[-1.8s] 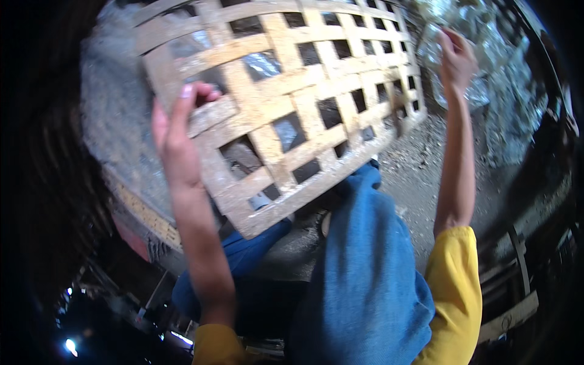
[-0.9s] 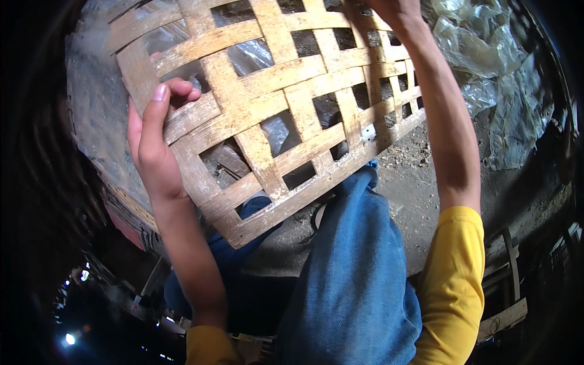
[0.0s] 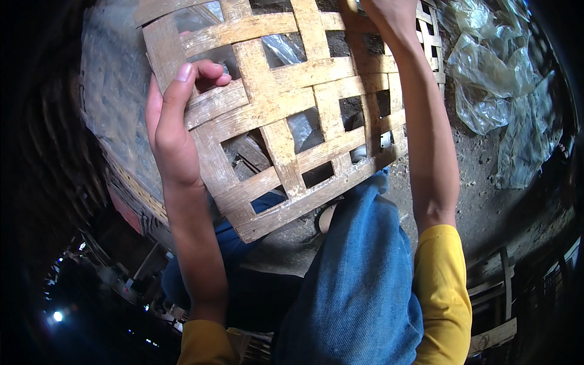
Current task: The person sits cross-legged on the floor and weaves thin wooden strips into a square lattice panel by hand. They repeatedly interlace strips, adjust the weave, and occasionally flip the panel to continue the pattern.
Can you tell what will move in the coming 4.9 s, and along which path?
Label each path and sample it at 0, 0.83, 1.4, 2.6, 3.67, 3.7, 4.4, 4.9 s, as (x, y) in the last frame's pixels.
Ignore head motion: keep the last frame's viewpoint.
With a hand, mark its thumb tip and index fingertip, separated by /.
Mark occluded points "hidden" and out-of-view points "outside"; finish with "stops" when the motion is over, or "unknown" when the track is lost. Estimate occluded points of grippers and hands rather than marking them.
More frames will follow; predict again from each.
woven bamboo lattice panel: (299, 80) (297, 88) (311, 81) (304, 82) (339, 98) (347, 102) (340, 191) (323, 188)
left hand: (183, 67)/(193, 42) (175, 68)/(197, 54) (163, 71)/(191, 47) (172, 68)/(196, 51) (221, 46)/(235, 33) (224, 52)/(236, 35) (263, 236)/(263, 223) (247, 224)/(254, 214)
right hand: outside outside (472, 148)/(476, 140) (395, 101)/(396, 101) (493, 362)/(513, 345) (472, 363)/(493, 346) (329, 227)/(338, 209) (322, 213)/(326, 205)

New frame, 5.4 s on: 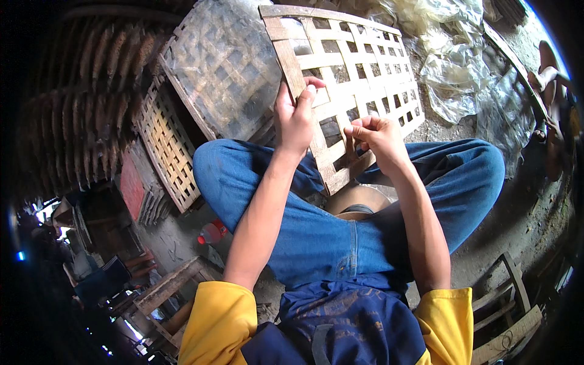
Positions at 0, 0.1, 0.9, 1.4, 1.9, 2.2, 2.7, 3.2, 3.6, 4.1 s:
left hand: (310, 88)/(315, 82) (312, 88)/(317, 82) (322, 81)/(331, 79) (317, 84)/(325, 75) (314, 79)/(319, 70) (309, 79)/(314, 69) (312, 77)/(318, 67) (319, 79)/(325, 72) (312, 83)/(316, 71) (299, 78)/(303, 67)
right hand: (347, 128)/(351, 130) (350, 125)/(352, 129) (356, 119)/(359, 129) (353, 122)/(357, 130) (403, 90)/(399, 94) (359, 118)/(362, 118) (350, 115)/(353, 123) (349, 119)/(351, 126) (393, 91)/(396, 92) (336, 124)/(340, 118)

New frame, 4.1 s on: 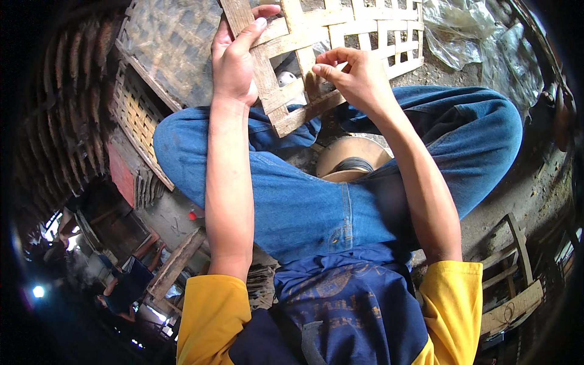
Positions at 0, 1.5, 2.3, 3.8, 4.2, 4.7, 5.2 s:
woven bamboo lattice panel: (324, 23) (336, 19) (331, 19) (329, 13) (341, 16) (339, 19) (353, 17)
left hand: (257, 20)/(262, 7) (268, 5)/outside (262, 10)/(271, 2) (272, 7)/outside (281, 9)/(291, 5) (277, 16)/(286, 11) (283, 27)/(291, 16)
right hand: (315, 69)/(320, 62) (353, 78)/(362, 72) (378, 57)/(379, 60) (350, 39)/(357, 33) (350, 38)/(353, 33) (345, 39)/(350, 37) (417, 3)/outside

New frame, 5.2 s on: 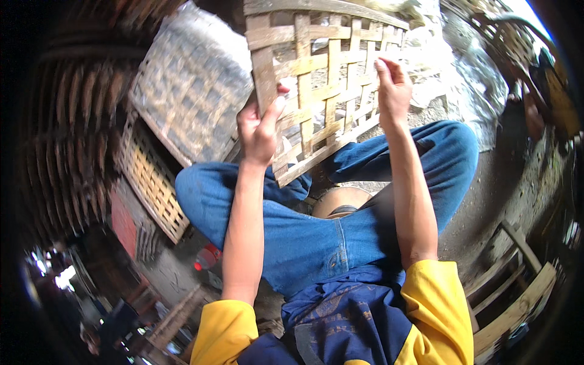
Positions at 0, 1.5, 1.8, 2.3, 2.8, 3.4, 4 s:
woven bamboo lattice panel: (328, 88) (340, 70) (348, 70) (331, 86) (318, 84) stops
left hand: (279, 100)/(285, 90) (302, 101)/(307, 86) (311, 109)/(313, 89) (283, 91)/(289, 80) (275, 85)/(279, 76) (275, 82)/(279, 73) (273, 86)/(277, 77)
right hand: (377, 62)/(378, 58) (312, 89)/(316, 73) (315, 86)/(320, 74) (396, 69)/(399, 62) (296, 146)/(297, 135) (333, 105)/(343, 112) (319, 152)/(328, 150)

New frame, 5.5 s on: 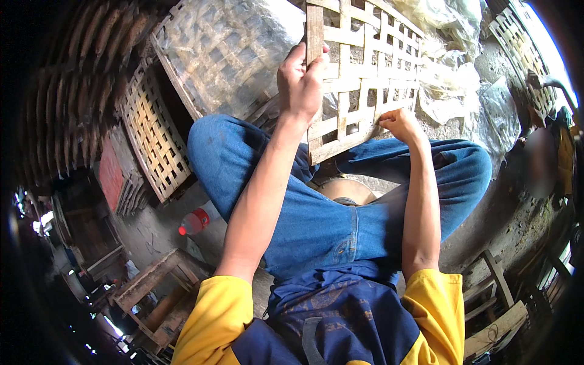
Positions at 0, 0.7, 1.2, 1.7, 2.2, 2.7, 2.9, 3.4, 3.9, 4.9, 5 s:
left hand: (322, 55)/(328, 51) (329, 55)/(335, 51) (336, 52)/(342, 49) (321, 62)/(328, 55) (323, 50)/(330, 43) (327, 53)/(335, 45) (331, 55)/(337, 47) (324, 55)/(332, 48) (319, 53)/(325, 43) (320, 56)/(327, 47) (322, 55)/(329, 46)
right hand: (381, 125)/(381, 119) (418, 94)/(418, 94) (488, 93)/(489, 86) (450, 78)/(456, 80) (393, 119)/(389, 111) (383, 129)/(379, 123) (384, 126)/(382, 122) (423, 73)/(426, 69) (421, 80)/(423, 81) (374, 126)/(383, 126) (372, 123)/(385, 125)

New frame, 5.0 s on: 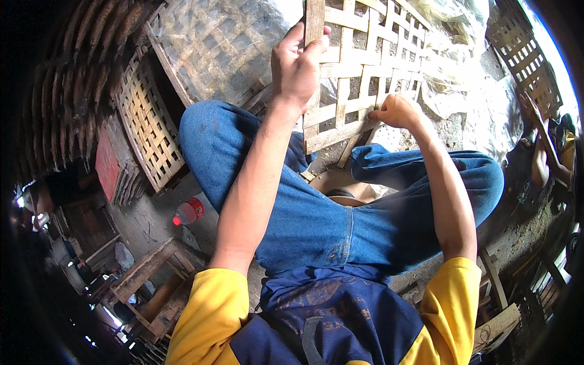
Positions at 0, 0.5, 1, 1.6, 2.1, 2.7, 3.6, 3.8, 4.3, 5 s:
woven bamboo lattice panel: (369, 62) (371, 66) (365, 66) (368, 64) (368, 60) (375, 59) (371, 56) (373, 55) (366, 54) (394, 60)
left hand: (320, 40)/(328, 32) (325, 42)/(332, 38) (320, 39)/(327, 37) (325, 38)/(333, 34) (324, 39)/(332, 33) (329, 44)/(333, 39) (317, 43)/(322, 36) (317, 43)/(324, 34) (313, 41)/(319, 32) (339, 57)/(349, 47)
right hand: (372, 114)/(385, 116) (373, 110)/(380, 111) (384, 93)/(394, 100) (398, 110)/(391, 99) (381, 125)/(372, 120) (374, 119)/(376, 122) (435, 78)/(432, 70) (441, 72)/(444, 64) (362, 92)/(372, 81) (406, 51)/(409, 40)

